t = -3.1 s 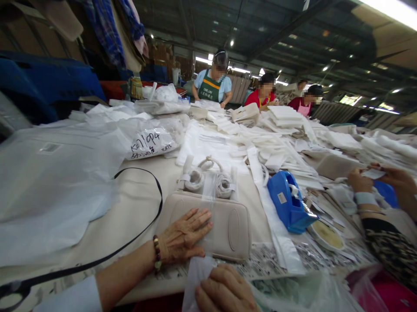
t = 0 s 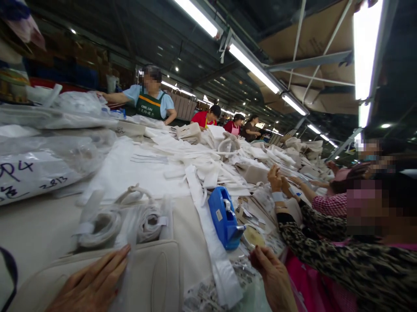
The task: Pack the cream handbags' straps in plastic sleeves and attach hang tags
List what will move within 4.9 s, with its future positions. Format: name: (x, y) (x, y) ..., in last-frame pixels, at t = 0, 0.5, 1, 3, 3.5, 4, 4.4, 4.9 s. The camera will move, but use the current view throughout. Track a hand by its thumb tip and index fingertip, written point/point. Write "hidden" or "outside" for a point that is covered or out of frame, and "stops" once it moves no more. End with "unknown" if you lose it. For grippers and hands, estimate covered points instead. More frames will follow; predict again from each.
clear plastic strap sleeve: hidden hidden (127, 273) hidden hidden (126, 260) (129, 270) (131, 267)
right hand: (256, 250)/(254, 253) (248, 264)/(251, 272) (124, 294)/(128, 298) unknown

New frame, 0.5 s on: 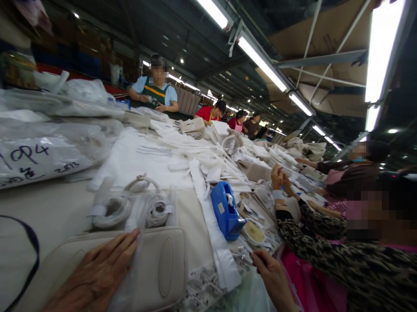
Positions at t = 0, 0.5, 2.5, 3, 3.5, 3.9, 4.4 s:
clear plastic strap sleeve: hidden (139, 253) hidden hidden (139, 242) (141, 251) (143, 248)
right hand: (250, 253)/(252, 261) (142, 268)/(145, 272) unknown

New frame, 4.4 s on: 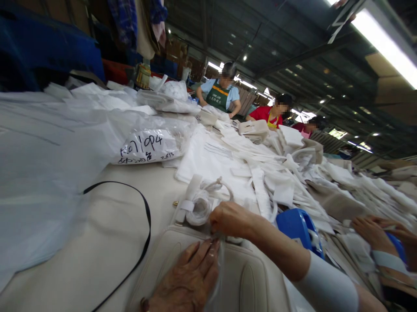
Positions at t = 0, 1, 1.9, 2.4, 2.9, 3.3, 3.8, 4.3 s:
clear plastic strap sleeve: (216, 260) (213, 260) hidden hidden (214, 250) (214, 261) stops
piece of clear tape: hidden hidden hidden (354, 290) (303, 270) (264, 256) (220, 238) hidden
left hand: (203, 274)/(219, 257) (207, 285)/(218, 272) unknown
right hand: (214, 227)/(214, 229) (221, 255)/(205, 243) (356, 267)/(344, 274) (368, 292)/(352, 290) outside outside (224, 229)/(224, 233) (219, 222)/(221, 209)

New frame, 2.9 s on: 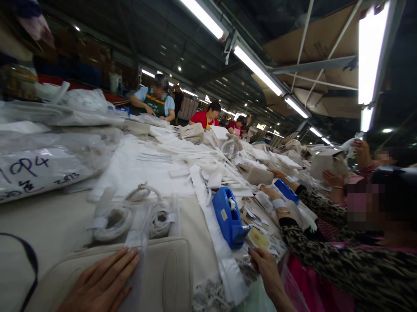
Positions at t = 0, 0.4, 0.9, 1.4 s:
clear plastic strap sleeve: (136, 253) (134, 263) (138, 263) (137, 261)
piece of clear tape: (217, 230) (187, 234) (143, 240) hidden
left hand: (125, 286)/(142, 260) (114, 290)/(146, 257) (114, 299)/(148, 257) (112, 299)/(146, 258)
right hand: (249, 248)/(252, 258) (193, 270)/(199, 283) (146, 229)/(149, 233) (147, 225)/(149, 213)

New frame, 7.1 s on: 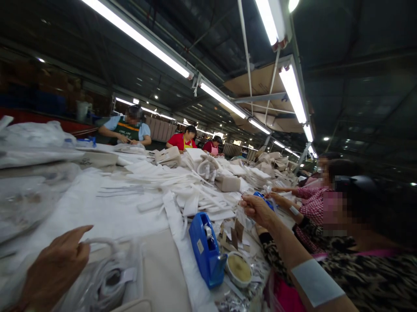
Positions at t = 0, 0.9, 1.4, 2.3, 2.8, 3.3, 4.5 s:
brown hang tag with string: (237, 231) (168, 283) (157, 280) (132, 281) (121, 302) (134, 299) outside
left hand: (83, 238)/(93, 229) (172, 256)/(172, 267) (158, 241)/(161, 245) (154, 233)/(159, 246) (147, 232)/(154, 246) (143, 235)/(147, 243) (131, 274)/(134, 280)
right hand: (239, 195)/(245, 201) (189, 234)/(194, 233) (173, 251)/(175, 259) (147, 285)/(136, 270) (129, 284)/(126, 285) (144, 280)/(138, 279) (123, 286)/(124, 309)

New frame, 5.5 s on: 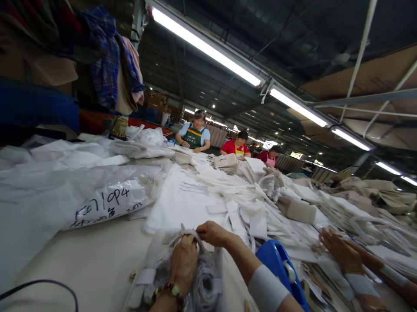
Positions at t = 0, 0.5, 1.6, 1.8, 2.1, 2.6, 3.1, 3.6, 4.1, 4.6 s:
brown hang tag with string: hidden hidden (211, 240) (204, 238) (201, 234) (200, 235) (201, 240) (210, 239) (205, 236) (216, 225)
left hand: (191, 240)/(199, 245) (190, 242)/(197, 246) (194, 241)/(201, 237) (195, 242)/(199, 234) (197, 241)/(199, 228) (197, 238)/(197, 225) (204, 244)/(204, 237) (205, 245)/(206, 242) (187, 232)/(186, 230) (198, 244)/(207, 238)
right hand: (200, 237)/(196, 244) (205, 239)/(198, 239) (201, 232)/(201, 232) (209, 229)/(204, 231) (203, 236)/(201, 232) (201, 235)/(198, 242) (203, 243)/(195, 242) (207, 234)/(203, 244) (205, 240)/(202, 227) (207, 226)/(206, 218)

